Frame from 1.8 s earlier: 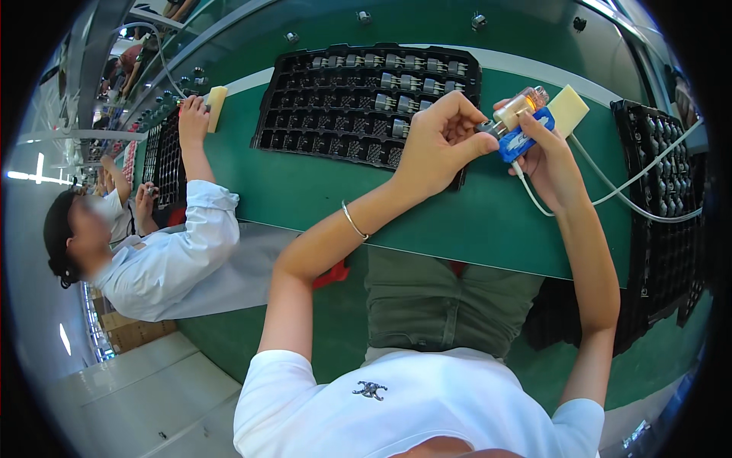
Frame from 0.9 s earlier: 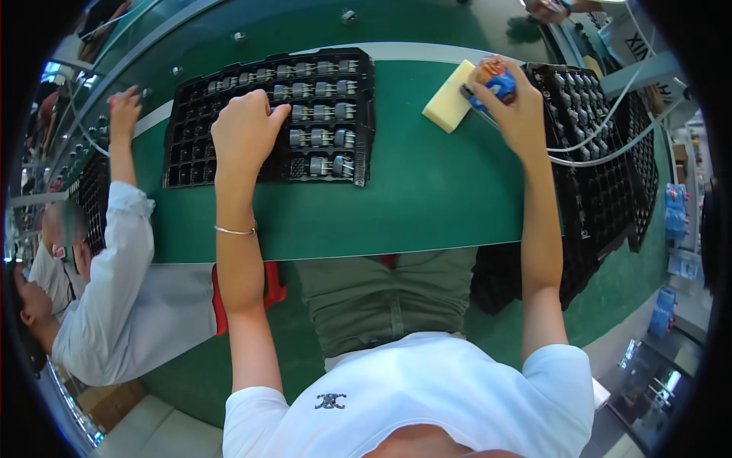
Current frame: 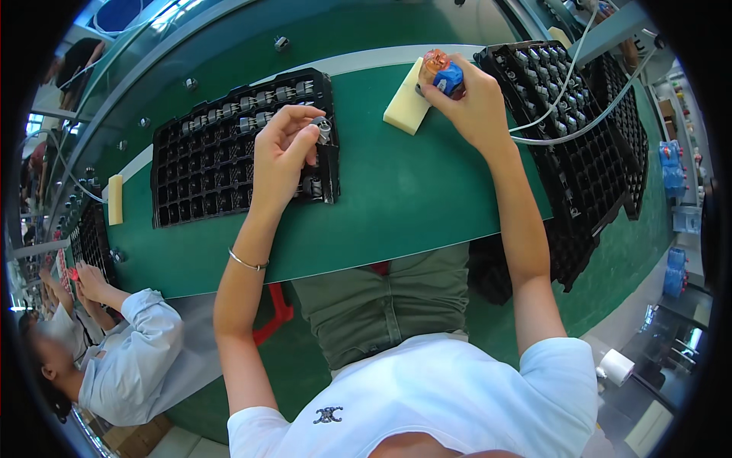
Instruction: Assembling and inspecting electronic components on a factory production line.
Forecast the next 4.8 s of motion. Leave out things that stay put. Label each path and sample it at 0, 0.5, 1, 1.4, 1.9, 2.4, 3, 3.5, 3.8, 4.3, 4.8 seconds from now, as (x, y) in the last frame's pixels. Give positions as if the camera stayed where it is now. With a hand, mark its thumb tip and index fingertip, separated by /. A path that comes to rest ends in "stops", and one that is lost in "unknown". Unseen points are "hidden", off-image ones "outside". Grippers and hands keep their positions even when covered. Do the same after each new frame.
blue and orange corded test tool: (441, 72) (430, 77) (429, 78) (432, 74) (458, 63) (435, 71) stops
small silver pinned motor: (421, 89) (410, 95) (411, 97) (413, 92) (430, 75) (416, 92) stops
right hand: (424, 86)/(439, 65) (415, 97)/(430, 74) (418, 94)/(431, 65) (418, 93)/(432, 66) (447, 67)/(447, 63) (427, 89)/(439, 69) (425, 88)/(441, 67) (421, 91)/(437, 76) stops

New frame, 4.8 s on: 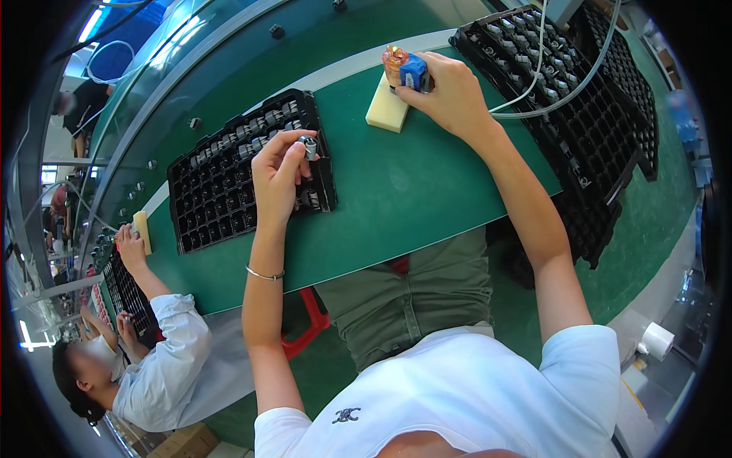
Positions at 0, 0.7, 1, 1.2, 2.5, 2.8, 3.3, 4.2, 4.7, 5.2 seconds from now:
blue and orange corded test tool: (405, 68) (406, 68) (406, 69) (394, 59) (331, 16) (333, 14) (327, 102) (348, 111) (355, 96) (421, 60)
small silver pinned motor: (392, 89) (392, 90) (392, 90) (381, 81) (327, 42) (324, 42) (250, 83) stops
small silver pinned motor: (309, 148) (309, 147) (309, 149) (309, 146) (265, 143) (268, 141) (287, 144) (302, 148) (311, 126) (393, 82)
left hand: (301, 142)/(313, 135) (300, 144)/(313, 135) (299, 143)/(313, 135) (301, 141)/(314, 135) (281, 130)/(282, 131) (284, 129)/(283, 130) (303, 138)/(300, 138) (316, 141)/(314, 141) (315, 145)/(300, 149) (268, 157)/(254, 169)

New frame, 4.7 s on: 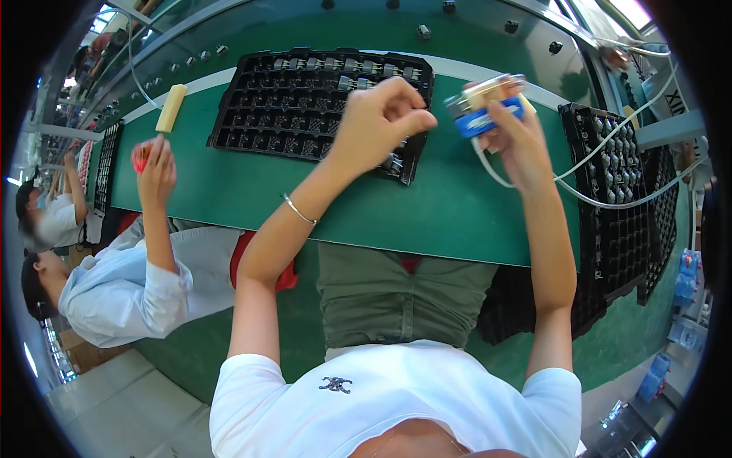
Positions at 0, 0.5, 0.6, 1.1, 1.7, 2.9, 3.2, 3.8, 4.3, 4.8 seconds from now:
blue and orange corded test tool: (487, 105) (541, 111) (538, 110) (529, 110) (529, 111) (481, 97) (470, 112) (549, 114) (533, 112) (532, 112)
small silver pinned motor: (455, 106) (522, 116) (521, 119) (518, 122) (516, 121) (483, 44) stops
small silver pinned motor: hidden (354, 127) (354, 127) (418, 123) (421, 121) (436, 116) (437, 122) (527, 115) (521, 119) (526, 122)
small silver pinned motor: (372, 158) (372, 158) (372, 158) (372, 158) (372, 158) (372, 158) (372, 158) (372, 158) (370, 158) (429, 114)
left hand: (435, 121)/(414, 115) (363, 101)/(342, 103) (362, 99)/(346, 101) (410, 112)/(417, 110) (413, 108)/(427, 113) (433, 122)/(425, 110) (438, 130)/(425, 117) (374, 147)/(347, 141) (373, 153)/(355, 157) (414, 104)/(414, 109)
right hand: (492, 98)/(475, 89) (528, 109)/(541, 95) (522, 112)/(536, 97) (511, 117)/(528, 105) (510, 117)/(527, 102) (469, 90)/(463, 81) (461, 106)/(452, 99) (540, 109)/(547, 99) (514, 116)/(530, 101) (513, 118)/(534, 98)

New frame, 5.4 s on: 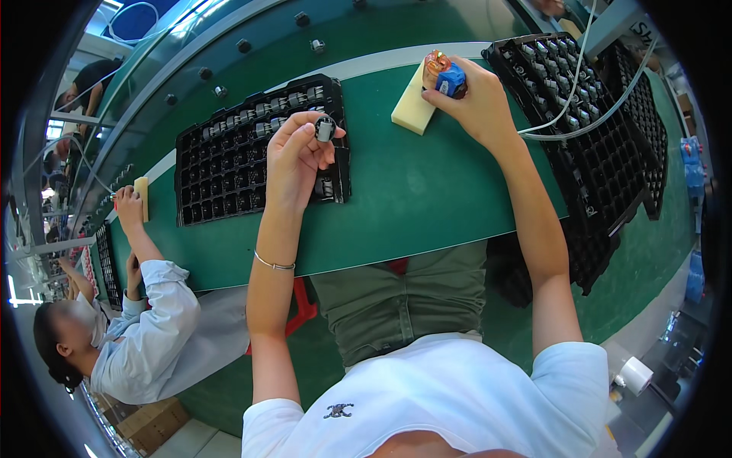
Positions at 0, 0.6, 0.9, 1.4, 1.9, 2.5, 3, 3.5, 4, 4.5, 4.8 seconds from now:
blue and orange corded test tool: (444, 74) (441, 69) (399, 15) (388, 33) (393, 117) (396, 117) (457, 72) (442, 74) stops
small silver pinned motor: (424, 92) (408, 88) (378, 40) (227, 94) stops
small silver pinned motor: (324, 129) (320, 125) (307, 121) (312, 126) (350, 147) (349, 149) (416, 86) (417, 94) (416, 94) (413, 95) (408, 92)
small silver pinned motor: hidden hidden hidden hidden (278, 169) (278, 169) (282, 157) (287, 147) (354, 137) (344, 131) (335, 131)
left hand: (308, 122)/(321, 118) (313, 124)/(330, 106) (308, 116)/(318, 112) (331, 123)/(326, 119) (373, 150)/(354, 143) (371, 151)/(353, 144) (297, 150)/(273, 168) (286, 150)/(274, 160) (346, 129)/(347, 136) (334, 122)/(349, 120) (326, 119)/(343, 119)
right hand: (426, 94)/(445, 61) (422, 88)/(437, 54) (386, 30)/(392, 18) (376, 22)/(371, 33) (385, 100)/(375, 112) (389, 101)/(374, 112) (439, 75)/(440, 57) (427, 92)/(439, 67) stops

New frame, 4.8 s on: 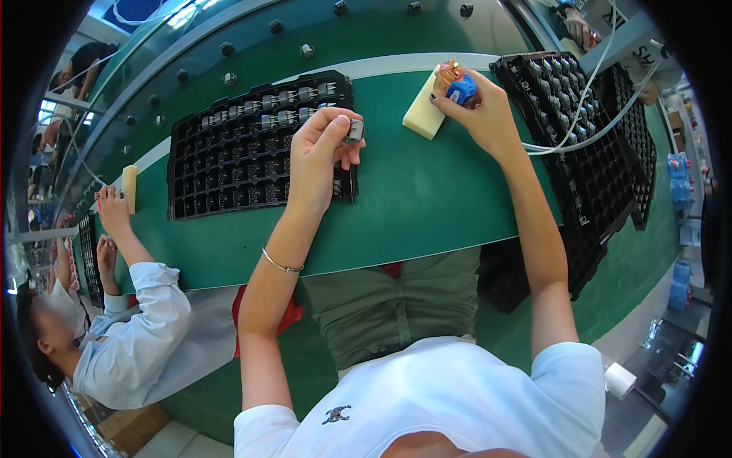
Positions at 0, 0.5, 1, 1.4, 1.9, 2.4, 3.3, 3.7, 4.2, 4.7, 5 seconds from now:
blue and orange corded test tool: (456, 84) (411, 16) (415, 45) (415, 113) (436, 100) (465, 85) (465, 82) (464, 81) (406, 15) (420, 81) (413, 110)
small silver pinned motor: (433, 98) (399, 36) (283, 59) stops
small silver pinned motor: (353, 129) (351, 117) (349, 120) (372, 138) (399, 119) (444, 101) (448, 98) (444, 97) (399, 34) (368, 39) (368, 39)
small silver pinned motor: hidden hidden hidden hidden hidden (309, 158) (372, 144) (360, 135) (360, 123) (373, 127) (382, 135)
left hand: (343, 116)/(359, 118) (352, 115)/(349, 109) (368, 121)/(351, 119) (394, 144)/(366, 138) (367, 138)/(343, 134) (311, 154)/(296, 158) (361, 136)/(377, 130) (352, 123)/(366, 125) (360, 126)/(355, 112) (375, 135)/(361, 125) (382, 144)/(369, 132)
right hand: (439, 100)/(450, 75) (395, 26)/(409, 21) (401, 46)/(395, 51) (405, 112)/(387, 107) (435, 95)/(421, 89) (449, 96)/(464, 75) (445, 96)/(462, 76) (445, 91)/(457, 74) (394, 25)/(407, 18) (404, 70)/(397, 68) (401, 104)/(392, 101)

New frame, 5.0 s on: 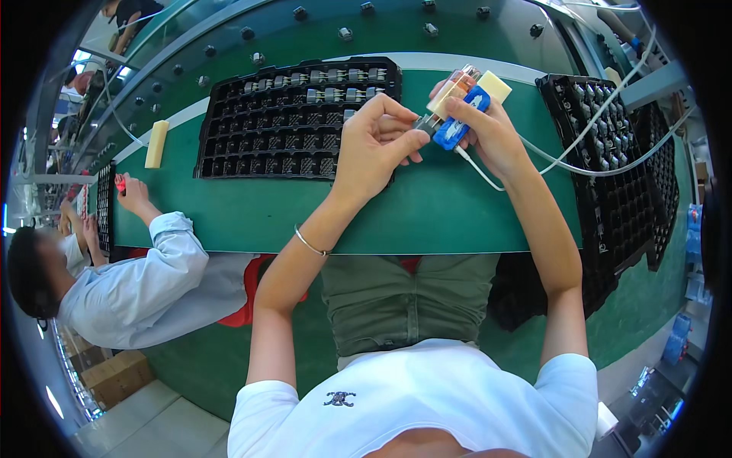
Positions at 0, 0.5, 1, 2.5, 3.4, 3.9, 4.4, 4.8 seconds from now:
blue and orange corded test tool: (457, 108) (511, 94) (504, 88) (499, 86) (500, 88) (472, 27) (456, 13) (465, 87)
small silver pinned motor: (424, 126) (488, 99) (491, 100) (490, 98) (490, 100) (461, 43) (428, 27) (428, 27)
small silver pinned motor: (370, 169) (370, 169) hidden (398, 85) (407, 96) (407, 96) (403, 86) (427, 102)
left hand: (423, 135)/(412, 121) (367, 154)/(343, 159) (368, 163)/(347, 170) (379, 82)/(387, 78) (392, 94)/(412, 86) (397, 86)/(418, 92) (400, 87)/(406, 80) (426, 108)/(415, 103)
right hand: (447, 99)/(437, 95) (490, 92)/(498, 81) (482, 96)/(501, 78) (479, 98)/(499, 79) (479, 99)/(500, 79) (455, 36)/(467, 31) (441, 16)/(451, 21) (458, 75)/(443, 78)

